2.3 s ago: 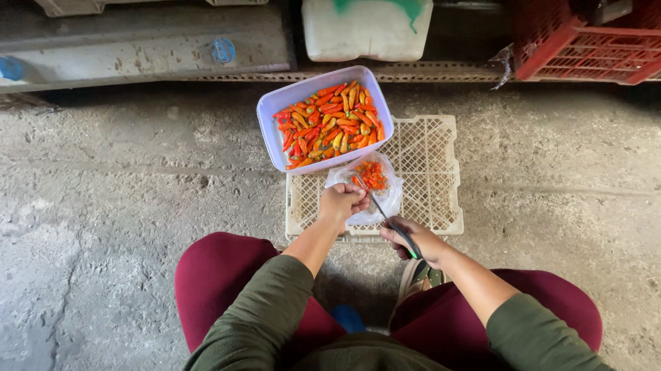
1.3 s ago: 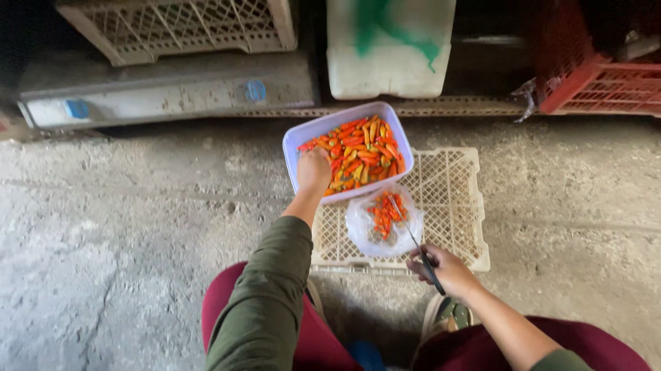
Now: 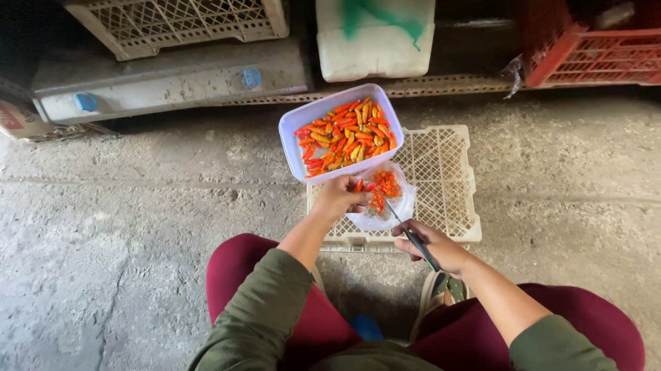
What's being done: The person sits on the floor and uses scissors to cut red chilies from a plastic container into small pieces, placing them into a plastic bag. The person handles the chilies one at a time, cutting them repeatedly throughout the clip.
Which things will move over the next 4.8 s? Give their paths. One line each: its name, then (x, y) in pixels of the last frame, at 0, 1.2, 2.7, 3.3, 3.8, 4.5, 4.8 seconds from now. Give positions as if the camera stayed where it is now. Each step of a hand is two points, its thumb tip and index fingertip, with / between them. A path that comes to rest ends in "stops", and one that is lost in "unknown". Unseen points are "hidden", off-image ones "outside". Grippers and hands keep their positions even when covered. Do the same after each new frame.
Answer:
handful of red chilies: (360, 188) (373, 211) (375, 212) (374, 215) (382, 210) (379, 212) (371, 208)
left hand: (368, 196)/(363, 188) (372, 211)/(371, 207) (375, 213)/(372, 209) (378, 211)/(375, 208) (385, 208)/(377, 206) (380, 211)/(377, 207) (376, 209)/(375, 207)
right hand: (396, 241)/(394, 235) (392, 235)/(389, 244) (390, 241)/(389, 247) (395, 245)/(395, 252) (398, 240)/(401, 245) (392, 245)/(396, 252) (393, 247)/(393, 251)

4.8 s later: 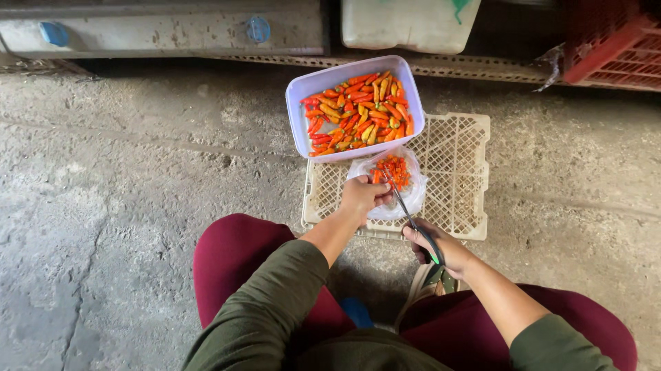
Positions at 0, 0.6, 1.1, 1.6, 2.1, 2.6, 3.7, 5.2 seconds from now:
handful of red chilies: (381, 184) (382, 187) (381, 183) (378, 182) (380, 184) (385, 191) (391, 195) (387, 190)

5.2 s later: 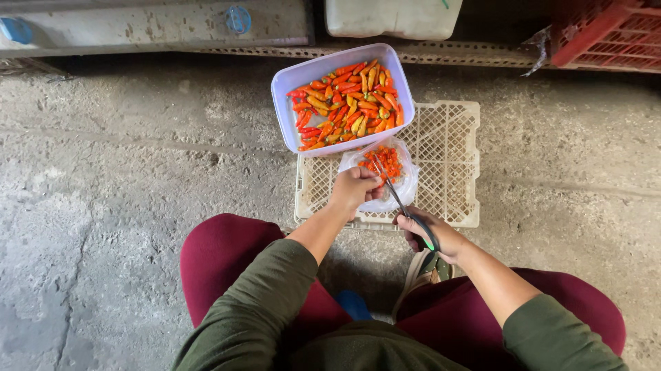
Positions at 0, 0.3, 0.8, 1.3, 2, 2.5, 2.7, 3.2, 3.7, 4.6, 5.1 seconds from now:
left hand: (378, 179)/(377, 178) (380, 181)/(378, 180) (377, 179)/(375, 176) (376, 181)/(375, 177) (377, 181)/(374, 178) (373, 179)/(372, 176) (375, 180)/(373, 177) (375, 179)/(372, 177) (374, 179)/(374, 175) (377, 183)/(373, 179) (370, 170)/(370, 159)
right hand: (398, 218)/(395, 223) (396, 218)/(395, 223) (396, 219)/(394, 222) (396, 221)/(399, 226) (393, 223)/(397, 228) (392, 223)/(394, 226) (391, 221)/(393, 226) (391, 223)/(395, 227) (392, 223)/(395, 224) (392, 219)/(392, 225) (396, 224)/(409, 223)

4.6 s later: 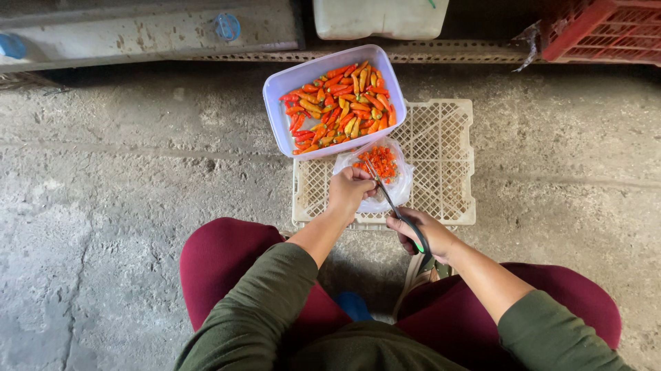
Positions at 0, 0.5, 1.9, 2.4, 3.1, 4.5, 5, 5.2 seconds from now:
scissors with black and green handles: (396, 210) (404, 206) (412, 202) (409, 200) (401, 204) stops
handful of red and yellow chilies: hidden hidden (360, 153) (375, 176) stops
left hand: (373, 183)/(369, 179) (365, 170)/(364, 159) (362, 151)/(365, 146) (377, 175)/(377, 171) (374, 180)/(375, 180) stops
right hand: (388, 218)/(389, 225) (393, 224)/(406, 222) (404, 214)/(403, 214) (402, 212)/(401, 217) (395, 212)/(397, 222) stops

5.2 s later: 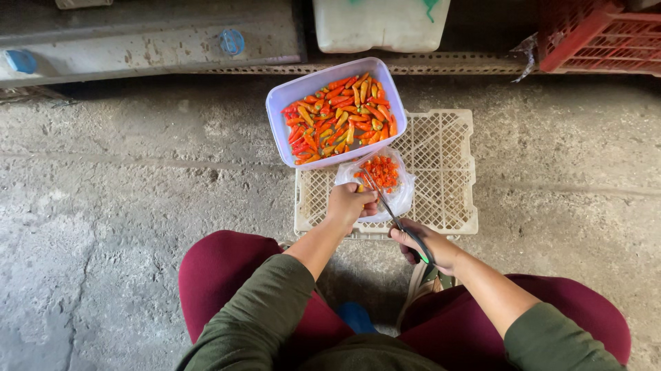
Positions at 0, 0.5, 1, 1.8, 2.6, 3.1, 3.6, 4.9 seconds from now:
left hand: (375, 194)/(372, 195) (372, 192)/(370, 193) (374, 192)/(371, 192) (374, 189)/(372, 189) (370, 196)/(370, 182) (376, 199)/(375, 194) (374, 196)/(374, 192) (373, 193)/(369, 193)

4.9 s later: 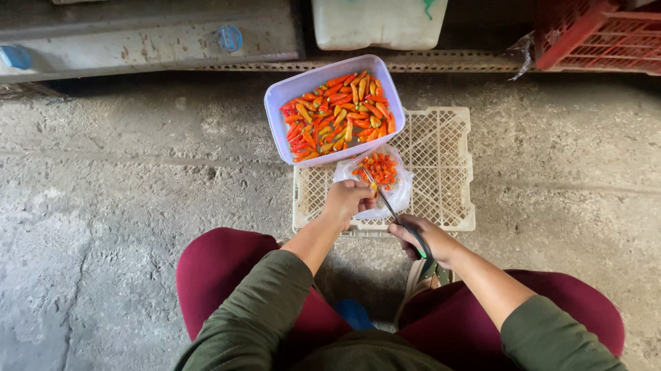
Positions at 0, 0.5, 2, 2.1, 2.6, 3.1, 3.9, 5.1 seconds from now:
left hand: (372, 190)/(368, 190) (373, 191)/(368, 191) (370, 191)/(368, 190) (370, 190)/(367, 190) (371, 192)/(369, 190) (366, 189)/(365, 186) (372, 191)/(368, 189) (342, 125)/(334, 120)
right hand: (389, 228)/(391, 235) (389, 228)/(392, 237) (386, 229)/(392, 237) (386, 229)/(393, 237) (385, 230)/(390, 236) (386, 231)/(391, 236) (387, 230)/(392, 236) (396, 223)/(405, 226)

